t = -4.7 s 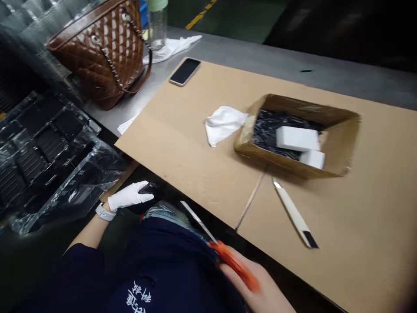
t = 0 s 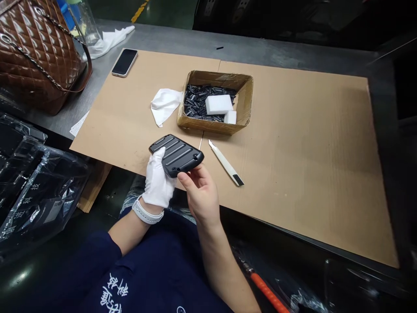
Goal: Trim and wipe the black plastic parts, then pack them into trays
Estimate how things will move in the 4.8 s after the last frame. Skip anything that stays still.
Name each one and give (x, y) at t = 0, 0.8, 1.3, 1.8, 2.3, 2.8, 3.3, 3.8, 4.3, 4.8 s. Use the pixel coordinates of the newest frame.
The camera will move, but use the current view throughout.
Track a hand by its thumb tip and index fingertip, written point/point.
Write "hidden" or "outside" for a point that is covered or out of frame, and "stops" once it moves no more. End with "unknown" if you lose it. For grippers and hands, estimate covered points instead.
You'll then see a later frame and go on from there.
black ribbed plastic part: (177, 155) (176, 156) (161, 165) (137, 158) (145, 144) (146, 148) (145, 149) (144, 149) (145, 168) (159, 176)
large white sponge block: (219, 104) (219, 104) (219, 104) (219, 104) (180, 116) (157, 131) (153, 137) (216, 111) (221, 111) (221, 111)
left hand: (164, 148)/(171, 146) (165, 150)/(174, 151) (145, 166)/(138, 154) (141, 154)/(131, 164) (149, 143)/(149, 138) (152, 147)/(153, 151) unknown
right hand: (181, 173)/(182, 169) (193, 154)/(183, 165) (160, 167)/(166, 173) (208, 104)/(209, 105) (178, 124)/(178, 106) (152, 144)/(142, 131) (151, 142)/(140, 129) (209, 107)/(216, 102) (144, 182)/(152, 187) (154, 187)/(158, 185)

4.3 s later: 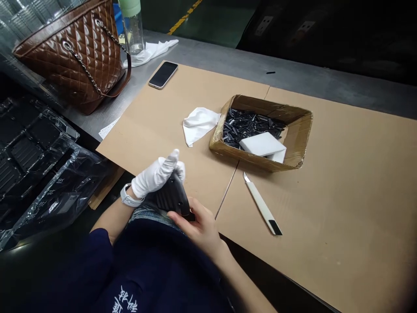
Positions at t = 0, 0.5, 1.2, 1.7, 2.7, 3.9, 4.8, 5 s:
black ribbed plastic part: (174, 196) (188, 209) hidden hidden hidden hidden hidden hidden
black ribbed plastic part: hidden hidden hidden hidden hidden (256, 177) (251, 195) (217, 186)
left hand: (175, 150)/(177, 185) (230, 175)/(212, 195) (258, 189)/(243, 171) (230, 184)/(213, 169) (223, 187)/(220, 181) (222, 174)/(222, 175) (208, 180)/(206, 173) (193, 161)/(229, 177)
right hand: (170, 211)/(177, 216) (179, 217)/(182, 215) unknown

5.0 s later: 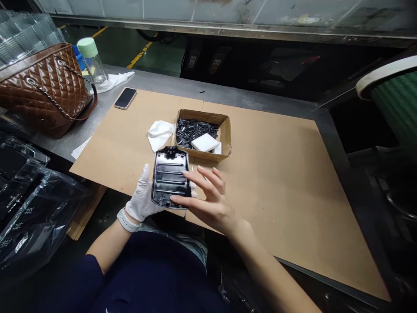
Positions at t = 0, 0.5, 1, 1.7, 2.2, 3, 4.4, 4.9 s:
black ribbed plastic part: (171, 177) (165, 173) (161, 173) (153, 164) (144, 163) (104, 158) (142, 170) (139, 170)
white wiping cloth: (160, 134) (160, 134) (160, 134) (160, 134) (160, 134) (131, 154) (168, 175) (162, 177)
left hand: (151, 162)/(180, 170) (160, 165)/(181, 170) (165, 183)/(164, 176) (146, 170)/(160, 171) (128, 151)/(144, 155) (104, 147)/(112, 150) (136, 161)/(138, 160) unknown
right hand: (186, 195)/(173, 200) (168, 200)/(187, 159) (162, 189)/(175, 161) (150, 210)/(144, 207) (202, 147)/(202, 139) (132, 152)/(132, 155) (164, 163)/(157, 166) (152, 165)/(146, 164)

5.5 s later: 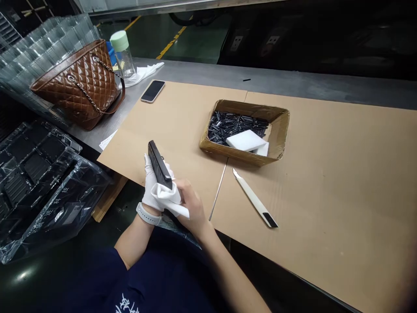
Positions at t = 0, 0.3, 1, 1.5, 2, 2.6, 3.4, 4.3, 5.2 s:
black ribbed plastic part: (160, 165) (164, 168) (190, 182) hidden hidden (181, 182) (179, 188) hidden (171, 195)
white wiping cloth: (171, 198) (186, 201) (217, 178) (170, 177) (176, 170) (211, 181) (187, 180) (173, 171) (186, 191)
left hand: (150, 155)/(159, 167) (147, 153)/(164, 166) (194, 196)/(202, 188) (171, 167)/(174, 172) unknown
right hand: (166, 194)/(169, 189) (170, 192)/(174, 190) (210, 163)/(185, 158) (170, 167)/(162, 164) (172, 159)/(158, 161) (224, 168)/(212, 174) (178, 181)/(188, 183) (173, 177)/(164, 164) (180, 177)/(185, 188)

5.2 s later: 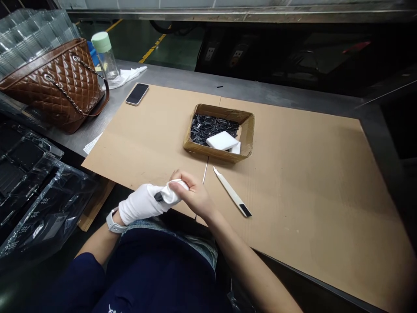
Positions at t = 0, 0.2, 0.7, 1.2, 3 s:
black ribbed plastic part: (160, 197) (169, 195) (173, 188) (166, 180) (162, 182)
large white sponge block: (222, 141) (222, 141) (222, 141) (218, 137) (185, 178)
white wiping cloth: (175, 191) (174, 188) (202, 111) (206, 119) (206, 119)
left hand: (173, 200)/(172, 202) (177, 199)/(181, 196) (181, 195)/(185, 186) (175, 180)/(175, 168) (179, 177)/(176, 170)
right hand: (169, 179)/(173, 188) (170, 171)/(183, 188) (213, 101)/(216, 101) (208, 143)/(223, 129) (183, 175)/(183, 170)

